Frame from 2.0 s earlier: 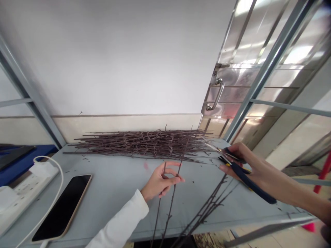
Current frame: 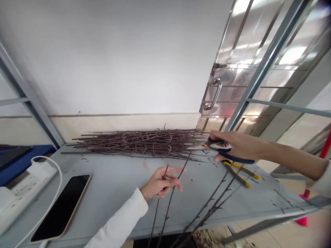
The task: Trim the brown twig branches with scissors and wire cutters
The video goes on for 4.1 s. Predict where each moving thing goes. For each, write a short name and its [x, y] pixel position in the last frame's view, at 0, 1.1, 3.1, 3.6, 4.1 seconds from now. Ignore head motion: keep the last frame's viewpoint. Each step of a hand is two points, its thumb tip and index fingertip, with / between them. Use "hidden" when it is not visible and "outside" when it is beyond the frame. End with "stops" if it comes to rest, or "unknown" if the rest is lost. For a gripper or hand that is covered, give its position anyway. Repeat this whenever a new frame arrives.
dark-handled scissors: [217, 147] [229, 153] [218, 180] stops
yellow-handled wire cutters: [237, 169] [237, 169] [237, 169] [249, 160] [264, 147]
brown multi-stem twig branch: [176, 215] [189, 221] [172, 220] stops
left hand: [181, 181]/[184, 171] [185, 178]/[189, 171] [172, 176]/[169, 175] [173, 179]/[172, 177] [176, 181]/[173, 180]
right hand: [209, 157]/[217, 144] [218, 159]/[233, 153] [238, 169]/[237, 168] unknown

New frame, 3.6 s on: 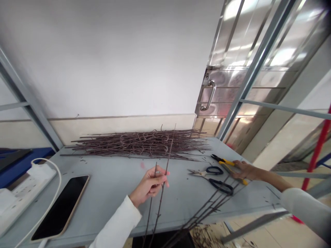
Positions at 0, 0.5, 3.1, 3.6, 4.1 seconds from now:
yellow-handled wire cutters: [236, 157] [246, 146] [182, 153] [180, 155] hidden
left hand: [167, 177]/[167, 176] [170, 179]/[168, 179] [170, 184]/[170, 184] stops

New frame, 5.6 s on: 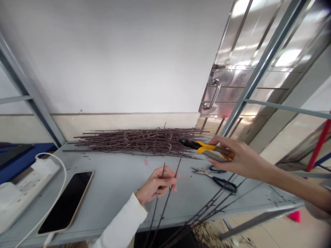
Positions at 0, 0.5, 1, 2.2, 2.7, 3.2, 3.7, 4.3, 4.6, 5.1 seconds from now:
yellow-handled wire cutters: hidden [202, 150] [209, 165] [211, 155] [211, 156] [215, 160] [215, 159] [216, 165] [215, 169] [212, 159]
brown multi-stem twig branch: [168, 215] [168, 217] [168, 214] [173, 206] [170, 203] [170, 206] [191, 222] [190, 223] [186, 222] [184, 220]
left hand: [177, 181]/[173, 180] [177, 180]/[172, 179] [178, 177]/[174, 177] [194, 151]/[193, 153] [198, 153]/[191, 156] [194, 150]/[192, 153] [192, 152]/[194, 158] [189, 153]/[192, 159] [188, 150]/[190, 157] [190, 152]/[197, 157]

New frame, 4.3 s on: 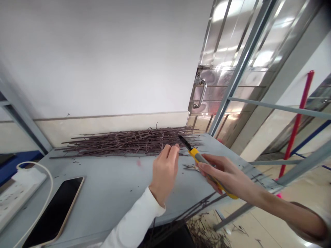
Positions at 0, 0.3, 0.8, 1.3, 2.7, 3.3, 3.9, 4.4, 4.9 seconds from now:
yellow-handled wire cutters: [201, 160] [200, 163] [198, 155] [198, 153] [204, 156] [201, 157] [204, 163] [212, 161] [208, 161]
brown multi-stem twig branch: [178, 217] [175, 216] [174, 215] [173, 216] [162, 202] [159, 202] [156, 201] [159, 201] [179, 214]
left hand: [177, 151]/[180, 156] [175, 148]/[178, 155] [178, 150]/[185, 154] [180, 150]/[186, 156] [189, 156]/[184, 165] [184, 159]/[181, 165] [186, 158]/[177, 167] [185, 155]/[184, 165] [186, 156]/[190, 162]
right hand: [194, 163]/[200, 172] [198, 158]/[193, 171] [196, 163]/[193, 157] [198, 158]/[201, 148] [206, 170]/[198, 152] [201, 165]/[199, 151] [203, 173]/[202, 171] [214, 165]/[216, 172] [207, 169]/[213, 170]

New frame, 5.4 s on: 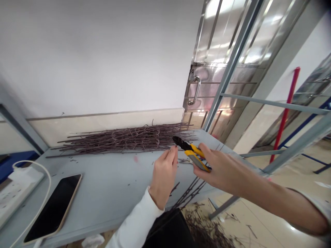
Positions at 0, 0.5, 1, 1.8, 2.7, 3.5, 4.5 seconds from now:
yellow-handled wire cutters: [195, 154] [192, 159] [182, 148] [185, 157] [197, 157] [197, 167] [197, 148]
brown multi-stem twig branch: [176, 201] [168, 198] [162, 203] [151, 195] [164, 202] [163, 200] [165, 203]
left hand: [177, 153]/[179, 148] [168, 148]/[173, 146] [167, 141]/[169, 150] [167, 143]/[165, 154] [169, 149]/[173, 146] [170, 147]/[179, 149] [180, 156]/[175, 155]
right hand: [194, 167]/[203, 160] [190, 166]/[191, 166] [180, 159]/[182, 152] [186, 168]/[184, 161] [191, 162]/[195, 162] [195, 180]/[197, 176] [195, 151]/[201, 149]

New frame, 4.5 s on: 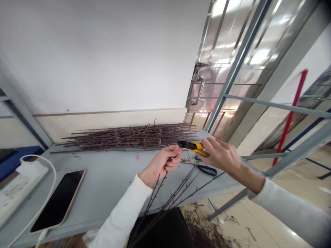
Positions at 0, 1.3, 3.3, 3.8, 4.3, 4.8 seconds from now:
yellow-handled wire cutters: [199, 147] hidden hidden hidden [216, 159] [222, 165]
brown multi-stem twig branch: [165, 200] [160, 194] [155, 205] [159, 203] [160, 204] [160, 214]
left hand: [182, 155]/[177, 154] [187, 157]/[181, 162] [156, 145]/[157, 153] [157, 149]/[157, 158] stops

